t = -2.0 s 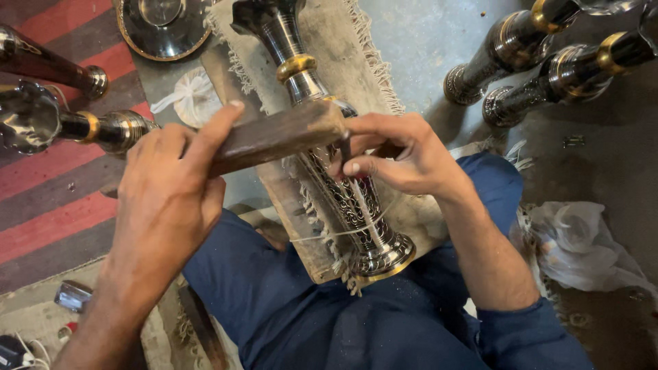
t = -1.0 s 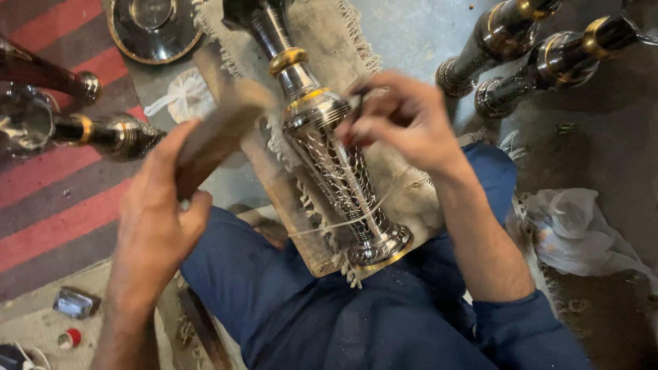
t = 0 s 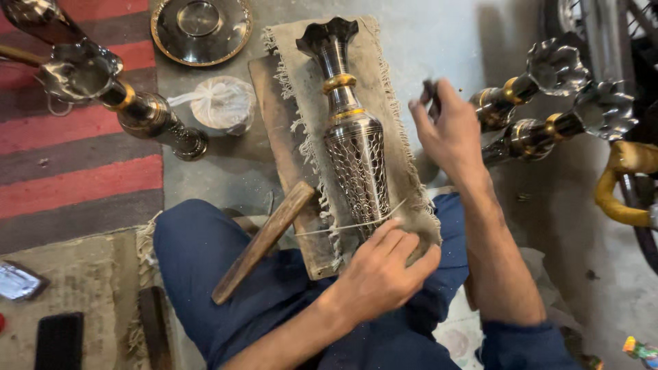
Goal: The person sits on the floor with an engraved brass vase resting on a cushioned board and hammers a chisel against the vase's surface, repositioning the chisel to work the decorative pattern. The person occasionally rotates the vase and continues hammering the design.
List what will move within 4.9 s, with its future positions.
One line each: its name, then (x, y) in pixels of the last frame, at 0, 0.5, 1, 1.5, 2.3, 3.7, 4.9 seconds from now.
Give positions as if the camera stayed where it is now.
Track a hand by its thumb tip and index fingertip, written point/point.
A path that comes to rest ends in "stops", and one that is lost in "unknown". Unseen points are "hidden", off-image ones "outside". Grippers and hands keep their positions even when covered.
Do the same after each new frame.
wooden mallet stick: (263, 243) (263, 243) (263, 243) (232, 218) (249, 61) (250, 48) (239, 28)
small metal chisel: (432, 100) (449, 164) (385, 150) (360, 107) (360, 95) (360, 91) (367, 78)
engraved dark brass vase with gold bands: (354, 147) (350, 147) (343, 106) stops
left hand: (419, 266)/(431, 250) (405, 278)/(407, 268) (395, 292)/(400, 268) (229, 229)/(224, 194) (164, 48)/outside (194, 32)/outside (187, 28)/outside
right hand: (416, 105)/(431, 103) (446, 171)/(442, 158) (377, 169)/(379, 139) (351, 127)/(361, 84) (350, 115)/(370, 61) (352, 108)/(360, 63) (361, 101)/(366, 48)

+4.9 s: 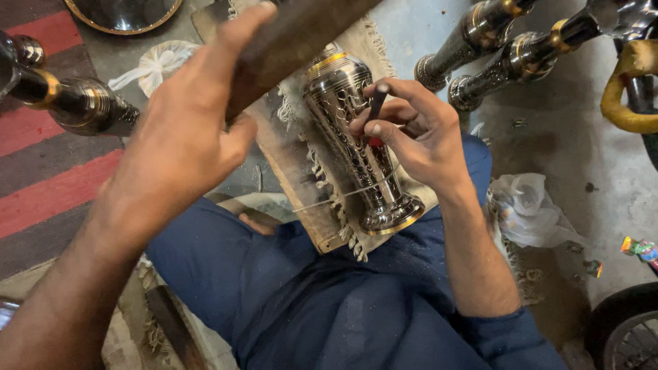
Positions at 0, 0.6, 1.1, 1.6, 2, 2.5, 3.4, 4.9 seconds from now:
wooden mallet stick: (252, 72) (230, 94) (256, 122) (235, 114) (219, 109) (272, 99) (240, 96) (295, 60)
small metal chisel: (374, 109) (399, 116) (387, 130) (389, 135) (389, 135) (389, 133) (389, 132) (396, 124)
left hand: (239, 114)/(270, 13) (260, 148)/(234, 77) (268, 167)/(245, 107) (244, 117)/(287, 54) (233, 119)/(288, 55) (227, 115)/(287, 51) (240, 113)/(289, 34) (247, 93)/(311, 20)
right hand: (372, 127)/(370, 86) (389, 130)/(403, 92) (375, 142)/(392, 109) (376, 147)/(397, 114) (377, 149)/(398, 112) (375, 149)/(394, 111) (379, 145)/(394, 112) (387, 142)/(401, 103)

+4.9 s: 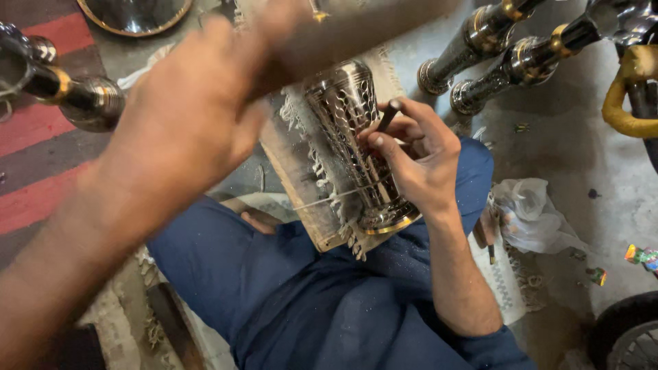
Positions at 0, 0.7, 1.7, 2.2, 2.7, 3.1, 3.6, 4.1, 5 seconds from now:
wooden mallet stick: (283, 60) (264, 207) (320, 203) (340, 183) (379, 157) (381, 150) (369, 138) (377, 133) (391, 102)
small metal chisel: (385, 122) (442, 62) (452, 105) (459, 88) (473, 101) (479, 86) (472, 91) (475, 87) (492, 79)
left hand: (242, 89)/(298, 25) (273, 223)/(256, 173) (344, 208)/(318, 161) (365, 208)/(341, 182) (370, 190)/(388, 105) (380, 184)/(380, 98) (374, 178)/(366, 89) (347, 168)/(391, 80) (393, 147)/(385, 40)
right hand: (376, 139)/(388, 102) (410, 56)/(427, 43) (464, 117)/(445, 90) (467, 107)/(449, 68) (479, 120)/(462, 88) (483, 111)/(468, 67) (480, 115)/(468, 68) (484, 108)/(469, 63) (498, 104)/(483, 54)

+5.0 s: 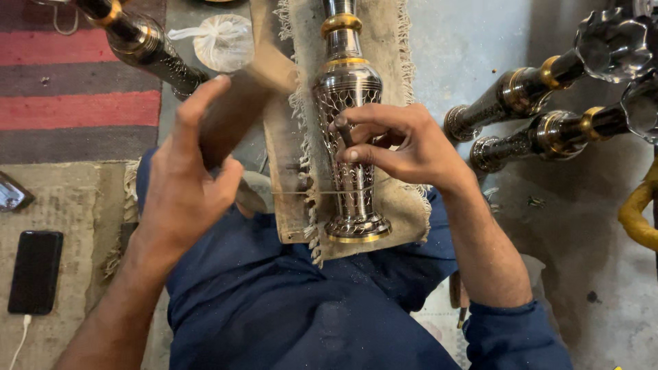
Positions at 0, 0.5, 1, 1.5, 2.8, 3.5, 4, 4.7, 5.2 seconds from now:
wooden mallet stick: (226, 123) (239, 131) (195, 127) (227, 116) (223, 56) (239, 73) (220, 50) (217, 78) (200, 87)
small metal chisel: (347, 137) (351, 134) (365, 93) (347, 94) (345, 89) (346, 92) (344, 86) (330, 87) (337, 86)
left hand: (233, 157)/(215, 81) (224, 154)/(246, 92) (254, 156)/(217, 109) (235, 157)/(221, 101) (233, 98)/(211, 3) (213, 91)/(244, 24) (207, 92)/(241, 17) (201, 107)/(219, 36) (189, 116)/(205, 36)
right hand: (351, 157)/(340, 115) (357, 155)/(346, 117) (366, 114)/(358, 74) (347, 114)/(342, 71) (345, 111)/(338, 65) (347, 109)/(339, 66) (347, 105)/(334, 65) (335, 106)/(326, 60) (341, 100)/(337, 57)

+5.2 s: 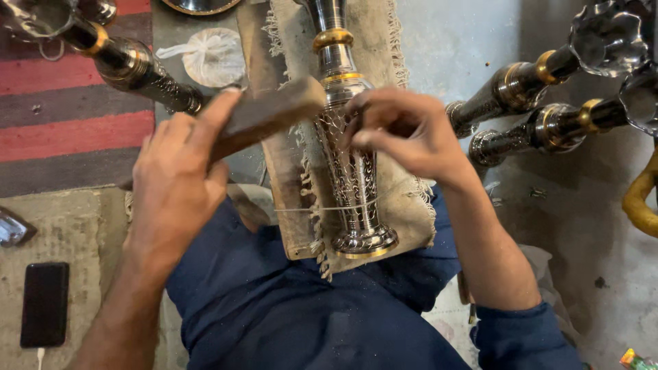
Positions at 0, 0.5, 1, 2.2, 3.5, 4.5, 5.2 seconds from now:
wooden mallet stick: (226, 136) (167, 172) (205, 146) (185, 109) (153, 79) (162, 106) (125, 152)
small metal chisel: (356, 123) (322, 122) (310, 121) (310, 110) (309, 105) (279, 109) (323, 126)
left hand: (216, 161)/(231, 91) (239, 188)/(195, 153) (205, 185)/(191, 126) (180, 135)/(168, 56) (173, 125)/(125, 31) (177, 148)/(137, 73) (204, 178)/(156, 124)
right hand: (360, 136)/(355, 97) (326, 144)/(319, 103) (315, 142)/(311, 99) (316, 132)/(310, 88) (318, 124)/(305, 78) (292, 129)/(274, 84) (332, 146)/(317, 102)

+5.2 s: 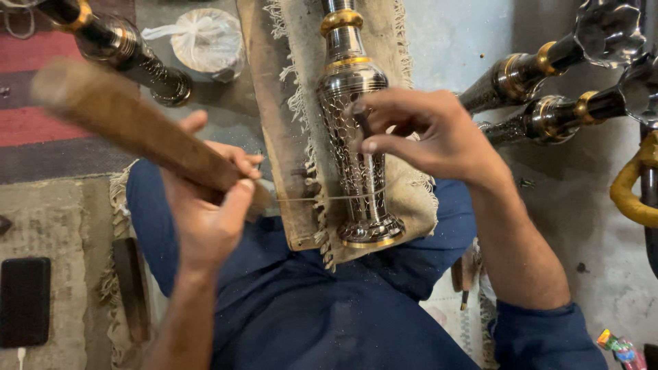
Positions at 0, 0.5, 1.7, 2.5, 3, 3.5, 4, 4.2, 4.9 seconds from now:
wooden mallet stick: (175, 149) (259, 184) (264, 143) (268, 135) (261, 125) (273, 135) (256, 137) (248, 148) (233, 139)
small metal chisel: (364, 125) (375, 145) (378, 140) (377, 134) (375, 132) (375, 129) (362, 134) (366, 133) (343, 122)
left hand: (247, 174)/(204, 122) (270, 215)/(254, 166) (259, 174)/(281, 115) (250, 164)/(269, 101) (259, 153)/(264, 85) (250, 164)/(273, 90) (241, 163)/(243, 92) (232, 172)/(242, 111) (248, 178)/(222, 125)
right hand: (371, 144)/(361, 102) (382, 164)/(373, 123) (385, 161)/(374, 121) (386, 151)/(372, 117) (387, 147)/(370, 114) (383, 145)/(365, 108) (374, 150)/(360, 113) (374, 150)/(357, 115) (353, 141)/(338, 97)

